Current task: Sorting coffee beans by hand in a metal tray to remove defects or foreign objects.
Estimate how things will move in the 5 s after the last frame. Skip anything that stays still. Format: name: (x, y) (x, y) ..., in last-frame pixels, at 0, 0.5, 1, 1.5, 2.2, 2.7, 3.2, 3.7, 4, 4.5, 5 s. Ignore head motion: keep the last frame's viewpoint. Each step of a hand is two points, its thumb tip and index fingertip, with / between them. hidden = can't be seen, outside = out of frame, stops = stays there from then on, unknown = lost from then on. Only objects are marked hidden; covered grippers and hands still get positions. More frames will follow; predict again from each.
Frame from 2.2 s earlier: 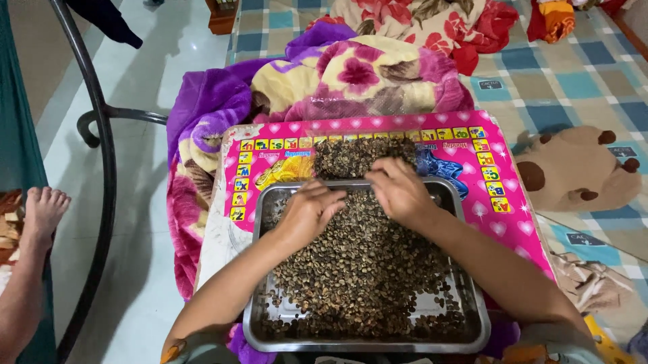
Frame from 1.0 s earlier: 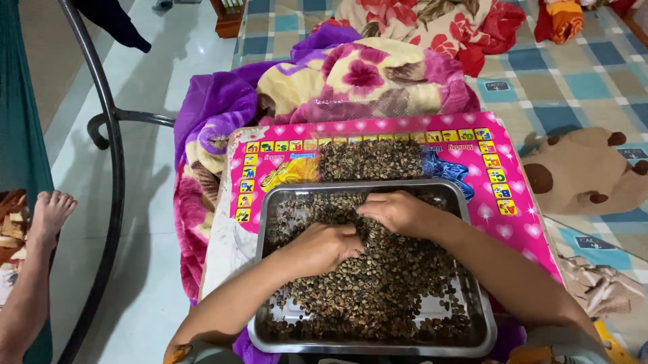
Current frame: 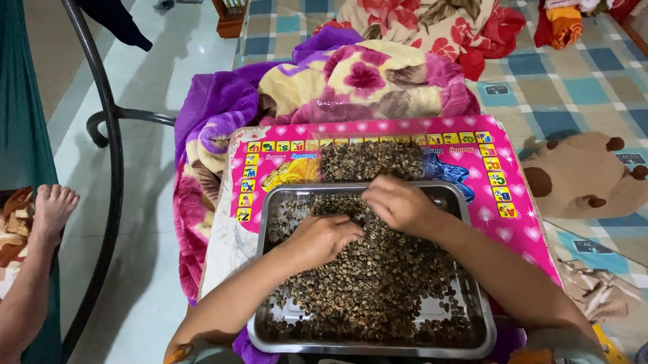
left hand: (355, 235)/(357, 236) (352, 231)/(354, 232) (352, 233)/(356, 235) (335, 165)/(339, 163) (360, 265)/(361, 232) (358, 235)/(353, 233) (357, 234)/(352, 232) (356, 223)/(353, 225) (353, 218)/(356, 217) (344, 184)/(351, 172) (352, 267)/(355, 243)
right hand: (372, 201)/(364, 198) (370, 221)/(372, 218) (394, 171)/(385, 162) (365, 210)/(363, 210) (373, 218)/(367, 217) (374, 245)/(358, 230) (366, 214)/(365, 216) (377, 203)/(357, 204) (390, 172)/(380, 165) (364, 242)/(360, 218) (367, 219)/(369, 218)

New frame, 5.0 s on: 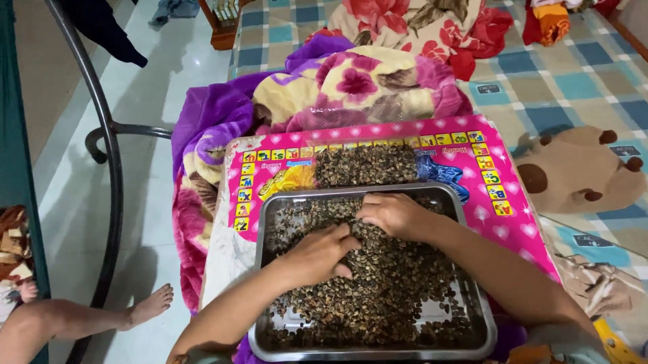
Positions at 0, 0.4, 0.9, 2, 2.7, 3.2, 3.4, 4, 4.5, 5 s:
left hand: (351, 269)/(353, 245) (357, 244)/(355, 243) (350, 241)/(354, 239) (354, 152)/(357, 150) (342, 220)/(339, 222) (357, 271)/(354, 250) (349, 251)/(343, 249) (346, 241)/(343, 241) (346, 232)/(343, 235) (345, 229)/(339, 232)
right hand: (365, 221)/(367, 220) (367, 217)/(367, 221) (387, 174)/(379, 155) (366, 234)/(362, 228) (362, 213)/(366, 212) (369, 197)/(367, 194) (389, 165)/(390, 144) (368, 221)/(366, 220) (370, 249)/(369, 242) (370, 254)/(358, 235)

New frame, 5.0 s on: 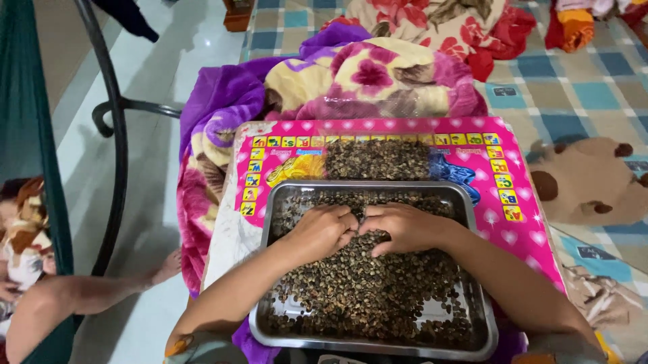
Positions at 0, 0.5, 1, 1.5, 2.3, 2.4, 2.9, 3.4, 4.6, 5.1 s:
left hand: (352, 227)/(346, 230) (357, 218)/(354, 221) (348, 218)/(346, 223) (352, 229)/(351, 233) (349, 162)/(358, 150) (351, 179)/(358, 165) (353, 255)/(357, 232) (355, 238)/(351, 240) (354, 233)/(351, 236) (354, 230)/(352, 233)
right hand: (376, 254)/(365, 234) (373, 240)/(378, 241) (379, 230)/(370, 224) (399, 184)/(386, 176) (376, 254)/(364, 232) (376, 244)/(371, 238) (374, 222)/(371, 226) (399, 185)/(385, 177) (381, 211)/(370, 213) (399, 178)/(400, 148)

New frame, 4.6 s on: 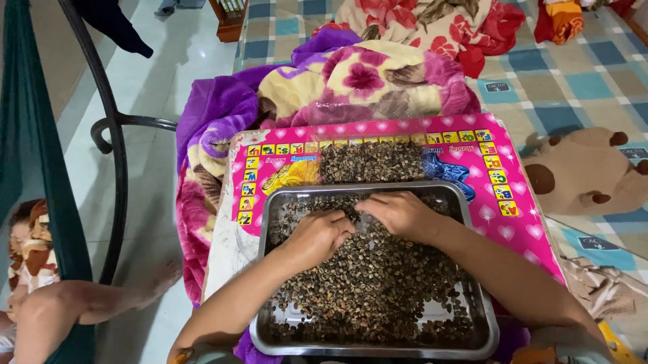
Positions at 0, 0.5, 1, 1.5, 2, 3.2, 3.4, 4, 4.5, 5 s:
left hand: (347, 231)/(345, 234) (347, 228)/(345, 231) (331, 186)/(339, 187) (352, 259)/(354, 236) (354, 241)/(351, 241) (356, 238)/(353, 238) (353, 235)/(353, 237) (345, 166)/(360, 160) (347, 225)/(342, 220) (349, 238)/(342, 224)
right hand: (372, 208)/(362, 210) (389, 174)/(388, 144) (371, 226)/(362, 220) (371, 218)/(371, 222) (374, 218)/(372, 225) (370, 231)/(377, 228) (370, 243)/(358, 225) (366, 222)/(362, 226) (371, 209)/(368, 210) (408, 151)/(405, 138)

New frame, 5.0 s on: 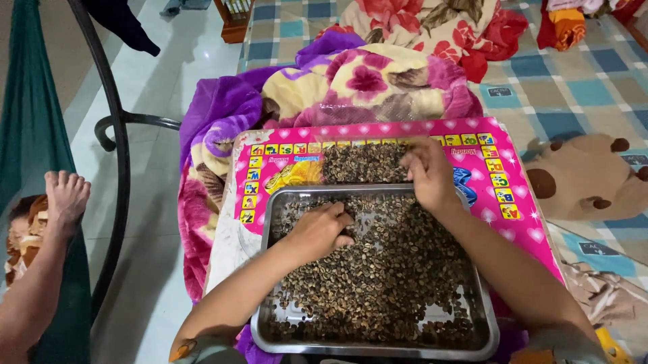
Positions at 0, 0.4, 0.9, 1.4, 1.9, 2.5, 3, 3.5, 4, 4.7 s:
heap of coffee beans: (370, 269) (369, 269) (369, 270) (368, 270) (369, 269) (369, 265) (361, 270) (363, 255) (361, 254) (362, 263)
left hand: (350, 239)/(344, 225) (342, 232)/(340, 228) (347, 227)/(342, 229) (354, 231)/(348, 234) (357, 228)/(350, 231) (349, 191)/(342, 197) (340, 249)/(343, 252) (348, 245)/(352, 228) (345, 243)/(348, 229) (342, 216)/(345, 215)
right hand: (411, 153)/(409, 140) (386, 181)/(377, 161) (376, 234)/(367, 234) (368, 230)/(361, 231) (387, 185)/(386, 171) (380, 203)/(372, 203) (366, 236)/(372, 233) (378, 220)/(374, 214) (378, 219)/(368, 213) (401, 167)/(402, 135)

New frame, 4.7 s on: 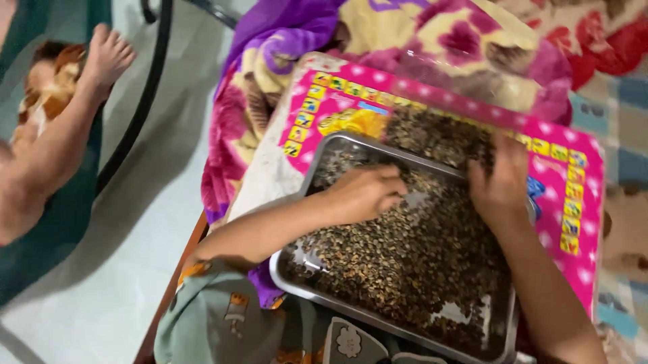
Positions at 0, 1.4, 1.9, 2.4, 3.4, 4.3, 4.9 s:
heap of coffee beans: (400, 249) (418, 250) (413, 251) (413, 252) (408, 254) (406, 254) (415, 247)
left hand: (394, 196)/(397, 195) (353, 220)/(369, 200) (385, 223)/(394, 222) (382, 214)/(382, 224) (386, 198)/(394, 203) (384, 213)/(391, 218) (405, 181)/(412, 182)
right hand: (476, 164)/(496, 130) (466, 241)/(456, 218) (426, 236)/(409, 231) (430, 215)/(426, 219) (417, 236)/(406, 231) (416, 223)/(420, 224) (466, 164)/(474, 142)

